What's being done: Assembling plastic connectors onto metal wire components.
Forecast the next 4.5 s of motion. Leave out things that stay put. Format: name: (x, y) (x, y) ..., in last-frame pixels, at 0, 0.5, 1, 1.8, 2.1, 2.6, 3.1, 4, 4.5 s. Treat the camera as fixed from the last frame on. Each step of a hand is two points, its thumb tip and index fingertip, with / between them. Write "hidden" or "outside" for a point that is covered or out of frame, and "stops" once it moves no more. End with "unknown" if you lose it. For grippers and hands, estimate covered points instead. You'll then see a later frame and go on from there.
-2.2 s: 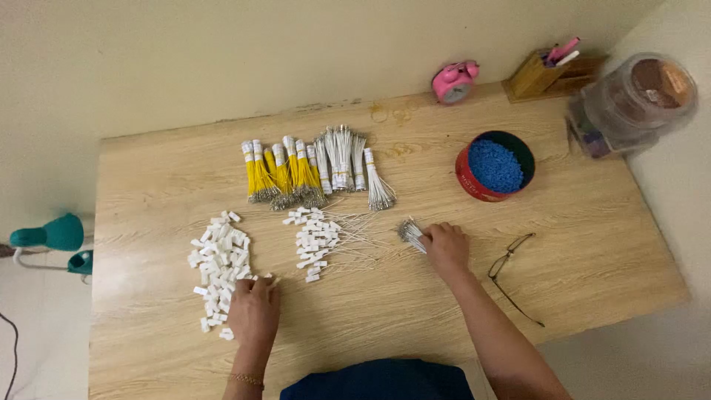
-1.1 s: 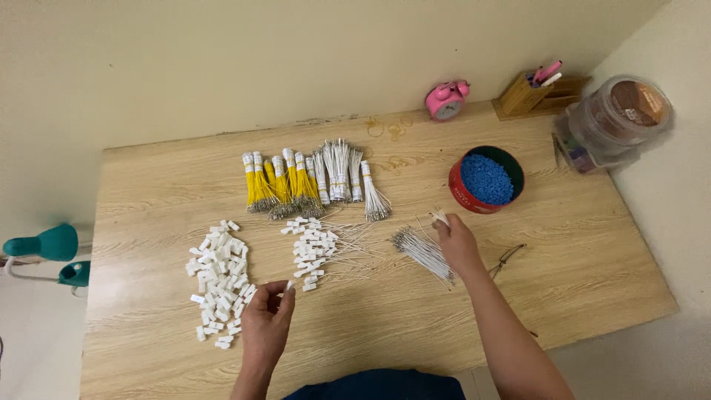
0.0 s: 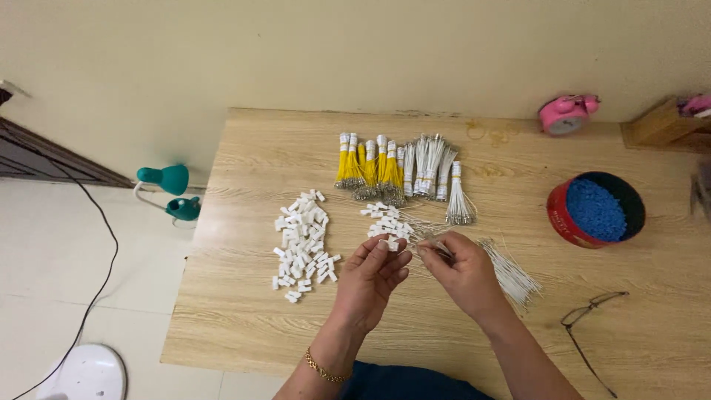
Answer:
small bunch of white wires with metal terminals: (438, 248) (424, 250) (425, 251) (420, 254) (411, 261) (397, 269) (401, 257) (413, 253) (413, 256)
white plastic connector: (392, 244) (393, 256) (392, 259) (390, 258) (391, 261) (381, 269) (374, 279) stops
left hand: (380, 244)/(387, 238) (385, 255)/(392, 248) (380, 254)/(391, 252) (378, 254)/(389, 250) (381, 258)/(390, 257) (377, 267)/(386, 263) (335, 270)/(326, 256) (386, 265)/(386, 254) (376, 260)/(384, 251)
right hand: (422, 252)/(426, 253) (417, 261)/(420, 254) (417, 262)/(423, 254) (410, 267)/(419, 261) (410, 272)/(415, 266) (396, 277)/(398, 265) (398, 258)/(395, 256) (400, 266)/(401, 262) (402, 266)/(406, 260)

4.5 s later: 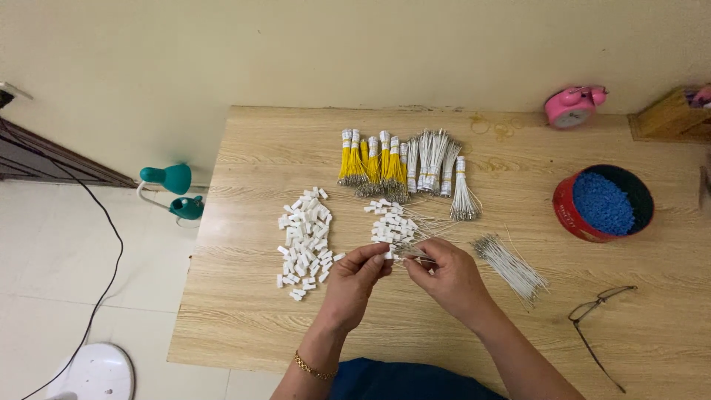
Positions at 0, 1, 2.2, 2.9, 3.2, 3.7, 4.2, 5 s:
small bunch of white wires with metal terminals: (417, 253) (409, 260) (402, 263) (406, 252) (411, 242) (418, 251) stops
white plastic connector: (339, 257) (339, 257) (339, 257) (362, 260) (373, 261) (393, 264) (381, 247) (391, 251)
left hand: (379, 258)/(387, 248) (376, 262)/(383, 252) (378, 266)/(382, 258) (342, 267)/(345, 260) (353, 253)/(355, 249) (392, 254)/(398, 250) (375, 248)/(380, 236) (380, 250)/(381, 246)
right hand: (405, 263)/(409, 257) (405, 268)/(410, 259) (400, 271)/(402, 267) (400, 256)/(400, 251) (414, 252)/(411, 239) (406, 261)/(406, 258) stops

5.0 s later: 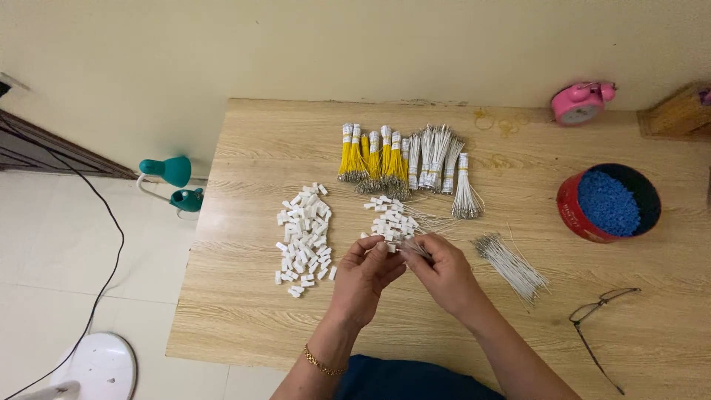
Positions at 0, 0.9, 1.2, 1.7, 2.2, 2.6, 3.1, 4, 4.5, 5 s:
small bunch of white wires with metal terminals: (416, 249) (410, 250) (414, 242) (413, 240) (417, 247) (421, 246) (413, 250) (409, 250) (408, 252) (398, 259)
white plastic connector: (332, 272) (333, 269) (348, 261) (381, 244) (397, 258) (386, 249) (384, 249) (381, 248) (381, 248) (384, 258)
left hand: (380, 246)/(382, 241) (337, 273)/(330, 262) (341, 276)/(334, 271) (372, 242)/(378, 234) (389, 249)/(395, 250) (372, 243)/(379, 240) (369, 242)/(375, 242) (365, 240)/(372, 241) (367, 241)/(373, 243) (373, 250)/(378, 252)
right hand: (406, 255)/(406, 251) (408, 253)/(408, 250) (411, 246)/(407, 239) (408, 249)/(402, 243) (403, 252)/(404, 254) (406, 253)/(406, 252) (398, 257)/(405, 253) (399, 260)/(405, 254) (400, 259)/(404, 254) (394, 265)/(398, 261)

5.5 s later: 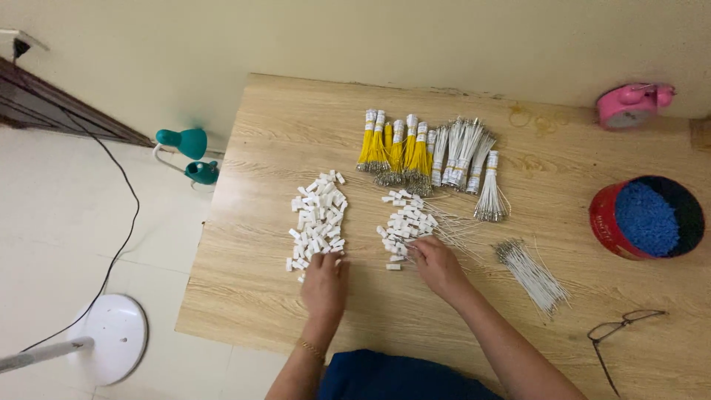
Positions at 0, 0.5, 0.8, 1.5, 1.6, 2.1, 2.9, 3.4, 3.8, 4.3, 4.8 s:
small bunch of white wires with metal terminals: (416, 248) (437, 241) (443, 247) (439, 251) (440, 252) (443, 250) (442, 248) (434, 256) (431, 254) (441, 255) (434, 258)
white plastic connector: hidden (348, 257) (400, 245) (414, 248) (416, 249) (417, 249) (407, 243) (409, 253) (407, 253) (400, 246) (402, 247)
left hand: (348, 260)/(341, 252) (349, 263)/(339, 258) (403, 251)/(404, 241) (406, 246)/(412, 244) (408, 247)/(413, 246) (408, 248)/(414, 245) (396, 246)/(398, 237) (398, 249)/(403, 243) (396, 251)/(400, 241) (391, 246)/(391, 230) (394, 249)/(393, 234)
right hand: (414, 251)/(410, 246) (432, 249)/(425, 245) (429, 254)/(428, 249) (428, 258)/(428, 253) (428, 257)/(429, 251) (428, 255)/(428, 247) (430, 256)/(432, 251) (419, 265)/(427, 260) (421, 263)/(424, 258) (432, 264)/(436, 253) (425, 268)/(431, 256)

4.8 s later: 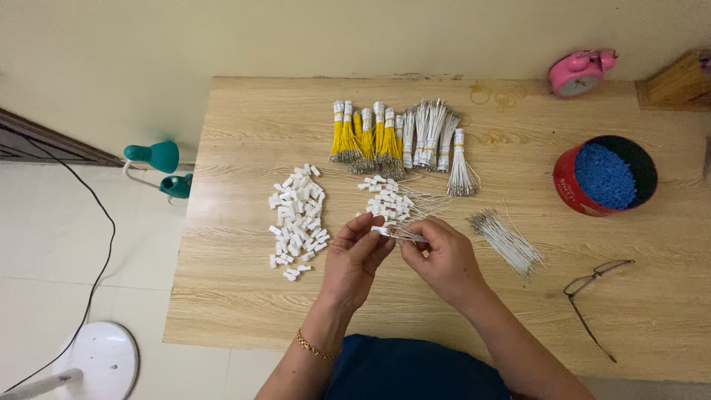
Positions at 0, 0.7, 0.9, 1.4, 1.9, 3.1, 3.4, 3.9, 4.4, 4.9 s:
small bunch of white wires with metal terminals: (409, 236) (396, 220) (382, 216) (384, 245) (405, 216) (406, 238) (410, 234) (407, 236) (400, 237) (395, 237)
white plastic connector: (380, 230) (379, 218) (366, 214) (373, 243) hidden hidden hidden hidden hidden hidden
left hand: (372, 233)/(370, 219) (369, 221)/(370, 211) (361, 216)/(366, 206) (366, 246)/(370, 238) (318, 245)/(310, 229) (379, 241)/(384, 240) (371, 239)/(375, 232) (364, 237)/(370, 228) (364, 233)/(371, 230) (369, 235)/(374, 235)
right hand: (402, 245)/(407, 234) (388, 225)/(394, 216) (377, 222)/(382, 216) (383, 251)/(388, 245) (405, 218)/(402, 213) (391, 246)/(395, 244) (399, 239)/(395, 230) (396, 243)/(400, 238) (392, 244)/(390, 237) (389, 243)/(391, 235)

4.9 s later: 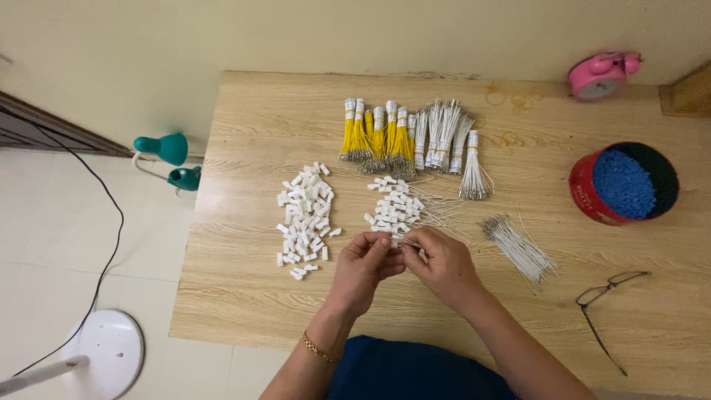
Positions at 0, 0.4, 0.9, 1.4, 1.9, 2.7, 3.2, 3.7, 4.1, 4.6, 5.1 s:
small bunch of white wires with metal terminals: (411, 243) (409, 240) (420, 231) (424, 239) (427, 238) (420, 237) (409, 236) (412, 233) (417, 233) (423, 237) (424, 240)
white plastic connector: (336, 231) (352, 229) (369, 227) (403, 241) (387, 231) (397, 233) (395, 235) hidden hidden hidden hidden
white plastic connector: hidden hidden hidden hidden hidden hidden hidden hidden (377, 234) (405, 235) (392, 237)
left hand: (383, 239)/(389, 240) (357, 236)/(350, 226) (367, 234)/(365, 231) (397, 235)/(401, 234) (380, 230)/(382, 219) (385, 231)/(387, 226) (384, 233)/(386, 232) (333, 258)/(326, 250) (369, 240)/(372, 234) (400, 240)/(404, 240) (378, 231)/(389, 233)
right hand: (405, 249)/(407, 241) (406, 246)/(405, 249) (415, 235)/(413, 227) (412, 245)/(412, 240) (413, 245)/(414, 240) (406, 245)/(408, 238) (402, 242)/(407, 238) (412, 237)/(409, 229) (411, 240)/(410, 241) stops

